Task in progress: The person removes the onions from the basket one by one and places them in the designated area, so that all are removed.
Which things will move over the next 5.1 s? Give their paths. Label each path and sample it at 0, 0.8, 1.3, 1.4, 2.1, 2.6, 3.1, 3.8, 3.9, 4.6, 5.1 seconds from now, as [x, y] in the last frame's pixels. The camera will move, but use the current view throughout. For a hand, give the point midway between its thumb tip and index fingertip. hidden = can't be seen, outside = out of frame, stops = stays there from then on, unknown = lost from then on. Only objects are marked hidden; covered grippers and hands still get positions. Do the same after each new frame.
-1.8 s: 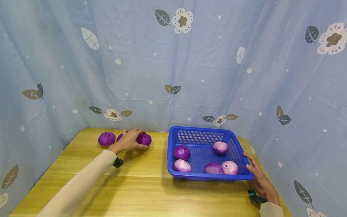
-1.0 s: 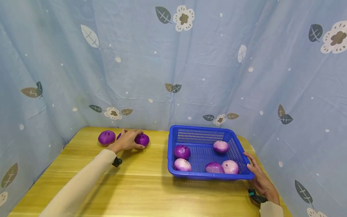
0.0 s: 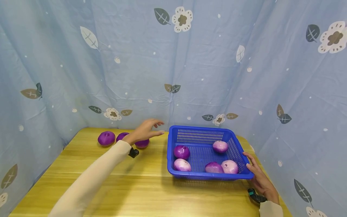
purple onion with pale underside: [220, 147] [220, 147] [220, 147] [220, 147] [221, 146] [221, 147] [221, 153] [216, 152] [214, 150] [210, 152] [211, 152]
left hand: [162, 129] [195, 134] [210, 142] [212, 143] [221, 146] [223, 148] [219, 149] [218, 153] [217, 153] [214, 153] [211, 152]

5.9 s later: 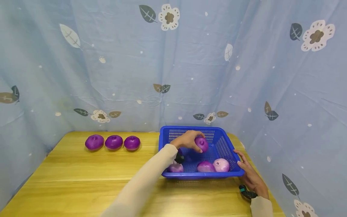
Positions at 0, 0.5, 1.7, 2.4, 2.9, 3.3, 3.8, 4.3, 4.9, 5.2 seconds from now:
purple onion with pale underside: [201, 145] [193, 137] [160, 135] [136, 144] [120, 150] [108, 156] [97, 161] [89, 163] [86, 164] [85, 164]
left hand: [202, 145] [194, 138] [162, 135] [139, 143] [122, 149] [110, 155] [99, 160] [91, 161] [88, 162] [86, 162]

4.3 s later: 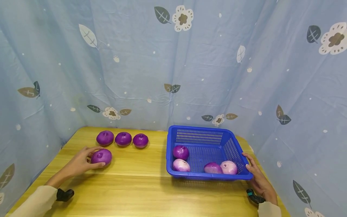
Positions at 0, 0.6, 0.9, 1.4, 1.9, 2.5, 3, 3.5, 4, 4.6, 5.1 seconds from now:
left hand: [102, 156] [99, 157] [98, 156] [98, 152] [113, 140] [150, 137] [173, 138] [187, 137] [195, 140] [188, 147] [189, 151]

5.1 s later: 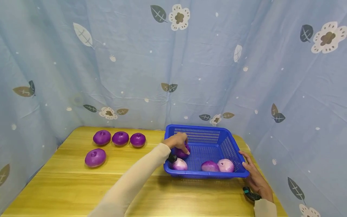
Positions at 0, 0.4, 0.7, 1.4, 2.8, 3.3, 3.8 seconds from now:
dark purple onion: [182, 151] [188, 152] [190, 150] [190, 150] [179, 135] [169, 131] [154, 130]
left hand: [186, 150] [191, 151] [193, 149] [192, 151] [180, 136] [170, 131] [155, 131]

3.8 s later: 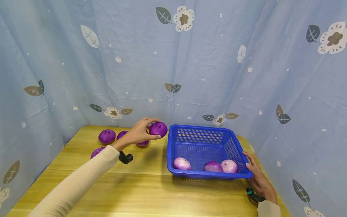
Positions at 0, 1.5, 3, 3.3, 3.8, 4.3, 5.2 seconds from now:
dark purple onion: [158, 130] [123, 147] [122, 153] stops
left hand: [158, 130] [123, 147] [122, 153] [122, 151] [131, 140] [152, 136] [189, 132]

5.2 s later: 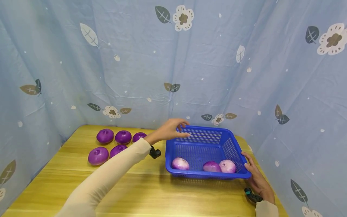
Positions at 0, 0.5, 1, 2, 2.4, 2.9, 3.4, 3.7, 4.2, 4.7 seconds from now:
purple and white onion: [212, 168] [212, 168] [212, 168] [212, 167] [212, 167] [208, 161] [210, 159] [211, 155] [207, 146] [195, 138]
left hand: [188, 132] [204, 139] [211, 149] [213, 167] [213, 166] [210, 163] [213, 160] [213, 157] [210, 147] [197, 139]

